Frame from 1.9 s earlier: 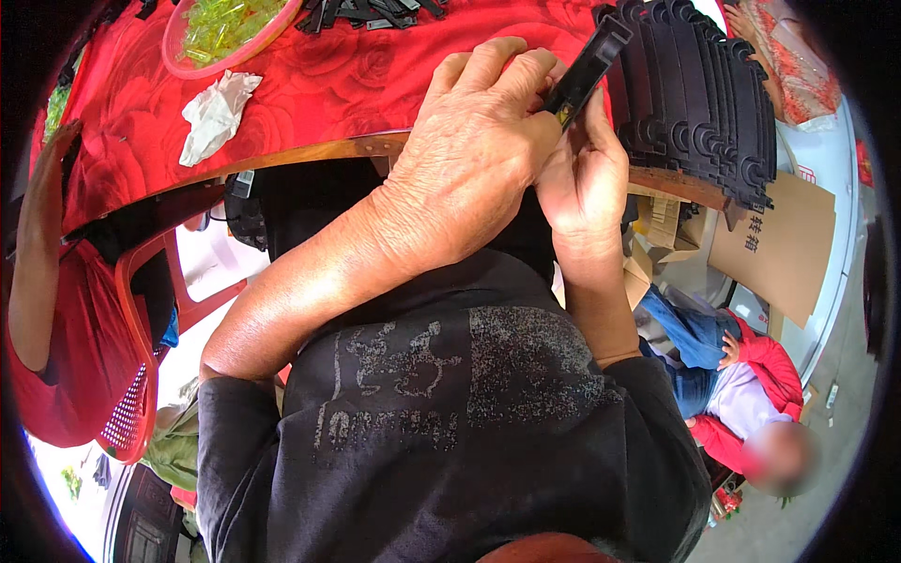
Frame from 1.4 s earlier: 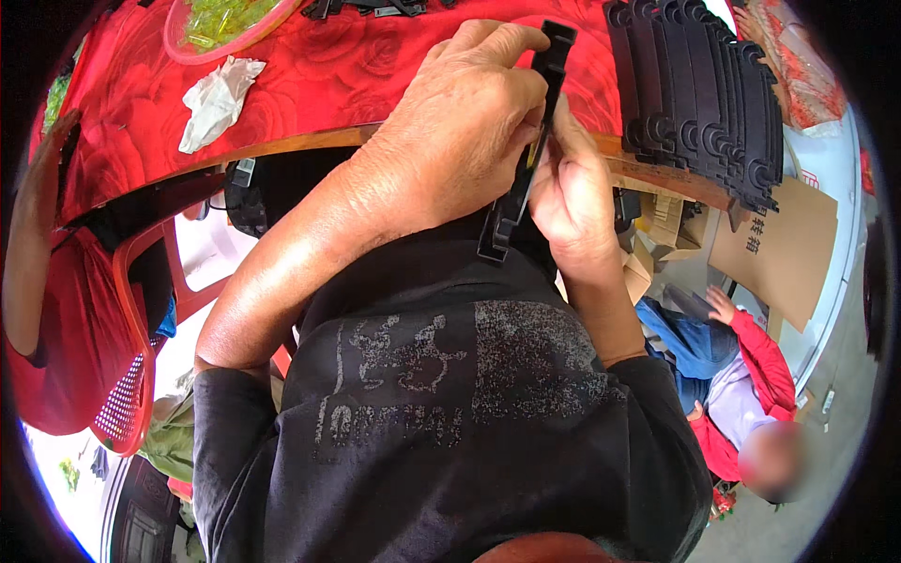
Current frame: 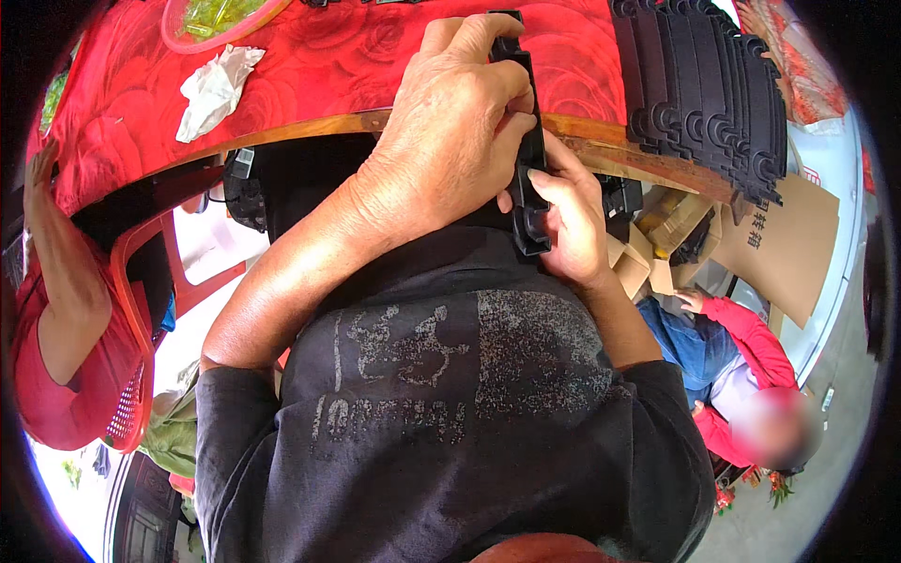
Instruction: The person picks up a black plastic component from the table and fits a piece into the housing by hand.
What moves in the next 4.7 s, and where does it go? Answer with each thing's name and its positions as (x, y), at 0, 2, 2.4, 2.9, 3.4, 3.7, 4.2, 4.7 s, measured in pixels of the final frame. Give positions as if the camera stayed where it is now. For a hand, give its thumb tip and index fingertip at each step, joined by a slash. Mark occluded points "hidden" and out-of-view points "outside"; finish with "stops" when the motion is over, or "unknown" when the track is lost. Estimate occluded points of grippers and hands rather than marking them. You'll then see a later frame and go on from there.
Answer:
black plastic housing with hooked ends: (532, 137) (534, 126) (544, 121) (545, 98) (537, 101) (533, 97) (520, 90) (536, 137)
left hand: (513, 118)/(513, 103) (522, 105)/(517, 89) (533, 87)/(519, 73) (516, 89)/(487, 32) (537, 118)/(515, 85) (531, 116)/(511, 82) (531, 107)/(503, 73) (542, 140)/(541, 115)
right hand: (536, 174)/(507, 129) (527, 155)/(523, 115) (533, 142)/(522, 116) (543, 130)/(531, 117) (536, 134)/(539, 118) (535, 131)/(541, 122) (531, 125)/(540, 100) (635, 89)/(591, 62)

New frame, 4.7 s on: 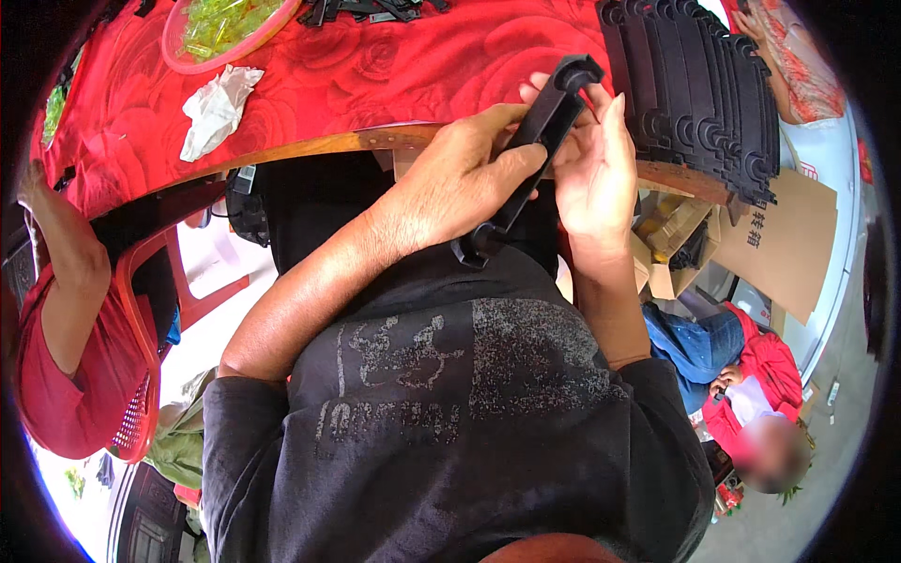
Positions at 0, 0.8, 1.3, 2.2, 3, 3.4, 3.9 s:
black plastic housing with hooked ends: (529, 149) (536, 169) (536, 170) (540, 172) (560, 140) (556, 137) (560, 130)
left hand: (534, 153)/(534, 127) (504, 212)/(520, 152) (503, 212)/(518, 149) (501, 208)/(541, 153) (522, 196)/(550, 158) (517, 191)/(547, 156) (518, 181)/(543, 149)
right hand: (624, 99)/(581, 73) (625, 90)/(588, 56) (628, 91)/(591, 54) (626, 90)/(589, 54) (621, 85)/(588, 50) (617, 83)/(582, 49) (615, 79)/(581, 44)

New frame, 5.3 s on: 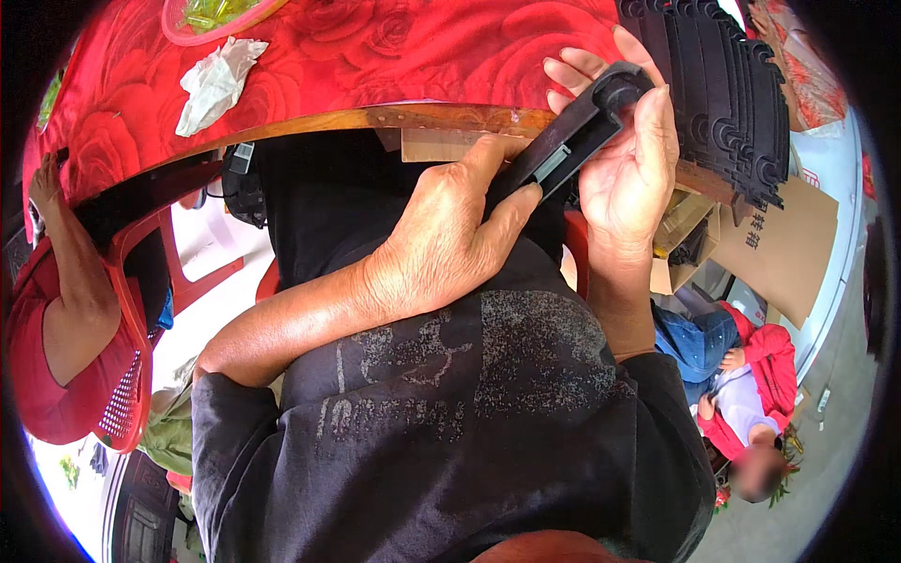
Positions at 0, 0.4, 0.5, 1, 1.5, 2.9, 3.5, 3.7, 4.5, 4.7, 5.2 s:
left hand: (526, 191)/(524, 153) (521, 187)/(519, 161) (522, 188)/(520, 161) (542, 179)/(537, 155) (543, 172)/(538, 155) (508, 207)/(538, 133) (517, 194)/(582, 115) (518, 189)/(570, 129) (534, 164)/(530, 137) stops
right hand: (677, 92)/(614, 35) (673, 92)/(618, 32) (676, 98)/(622, 35) (677, 129)/(627, 49) (661, 118)/(612, 41) (686, 116)/(636, 43) (673, 86)/(615, 29) (670, 83)/(605, 25) (662, 79)/(603, 19) (649, 73)/(590, 25) (628, 68)/(582, 29)

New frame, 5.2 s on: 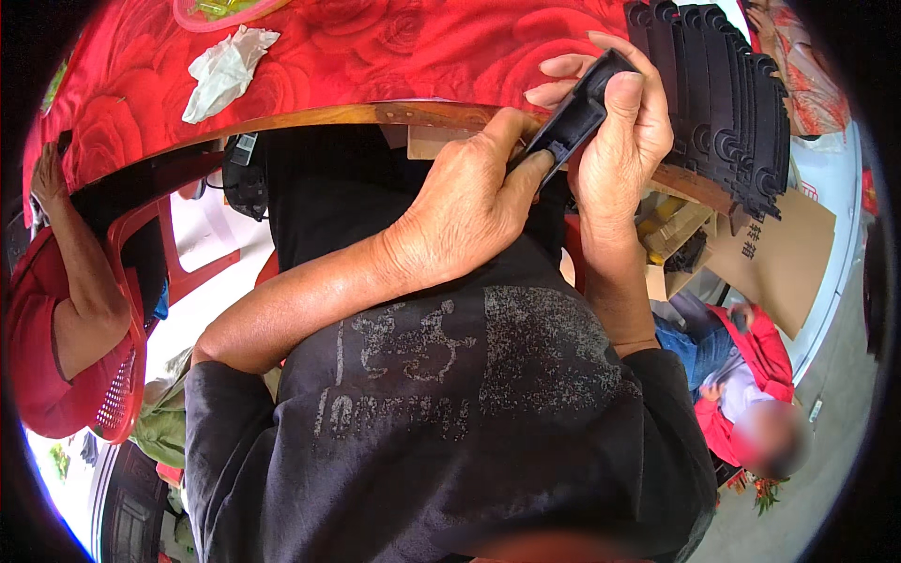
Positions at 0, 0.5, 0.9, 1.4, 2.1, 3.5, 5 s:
black plastic housing with hooked ends: (550, 145) (551, 145) (539, 152) (529, 153) (521, 118) (544, 153) (554, 159)
left hand: (539, 166)/(538, 144) (505, 231)/(541, 168) (494, 251)/(525, 189) (491, 246)/(521, 190) (506, 215)/(519, 160) (504, 171)/(498, 157) (551, 168)/(520, 179)
right hand: (637, 77)/(592, 36) (649, 80)/(598, 38) (634, 79)/(576, 41) (616, 70)/(559, 46) (581, 78)/(522, 47) (697, 103)/(653, 118) (687, 92)/(645, 110)

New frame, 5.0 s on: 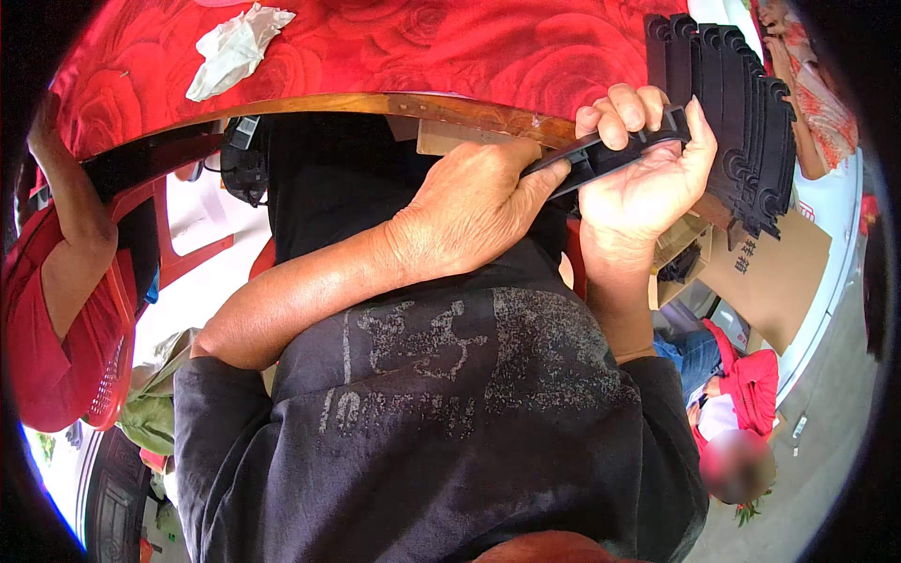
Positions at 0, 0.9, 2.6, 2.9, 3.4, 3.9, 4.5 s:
black plastic housing with hooked ends: (566, 165) (563, 173) (564, 169) (567, 172) (572, 194) (572, 198) (561, 172)
left hand: (562, 173)/(529, 182) (570, 177)/(550, 191) (555, 178)/(542, 191) (559, 180)/(546, 189) (573, 188)/(558, 197) (563, 184)/(547, 202) (553, 180)/(544, 191)
right hand: (703, 111)/(661, 124) (696, 118)/(648, 137) (697, 108)/(648, 127) (697, 113)/(647, 134) (706, 140)/(653, 157) (694, 135)/(643, 156) (683, 109)/(641, 134)

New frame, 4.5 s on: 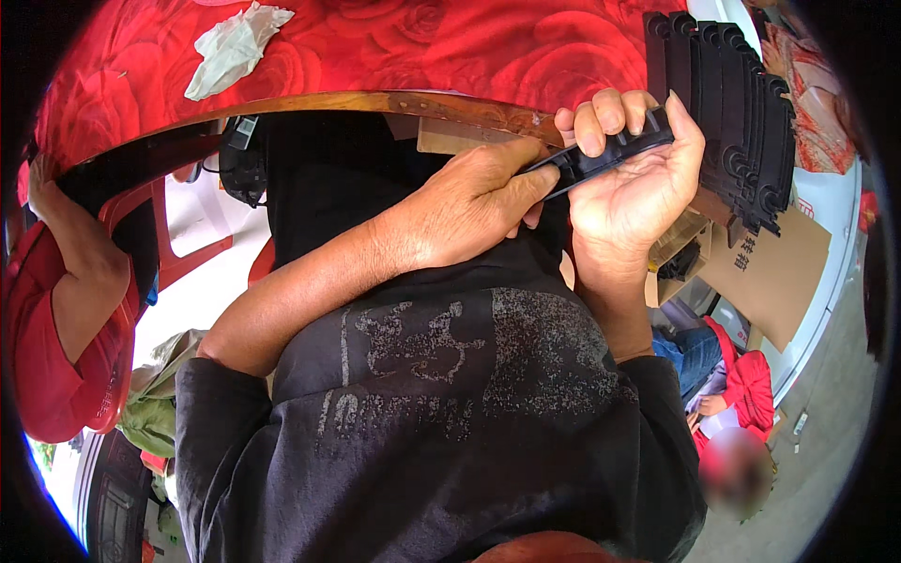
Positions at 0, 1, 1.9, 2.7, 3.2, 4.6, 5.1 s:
black plastic housing with hooked ends: (562, 169) (544, 155) (562, 148) (560, 139) (547, 70) (549, 139) (558, 150)
left hand: (554, 176)/(545, 188) (550, 172)/(552, 128) (544, 208)/(570, 148) (528, 173)/(541, 134) (535, 83)/(547, 111) (541, 164)/(543, 158) (543, 168)/(542, 157)
right hand: (683, 105)/(642, 130) (673, 77)/(636, 102) (676, 75)/(638, 104) (704, 87)/(669, 110) (706, 127)/(657, 143) (665, 51)/(630, 29) (684, 70)/(654, 54)

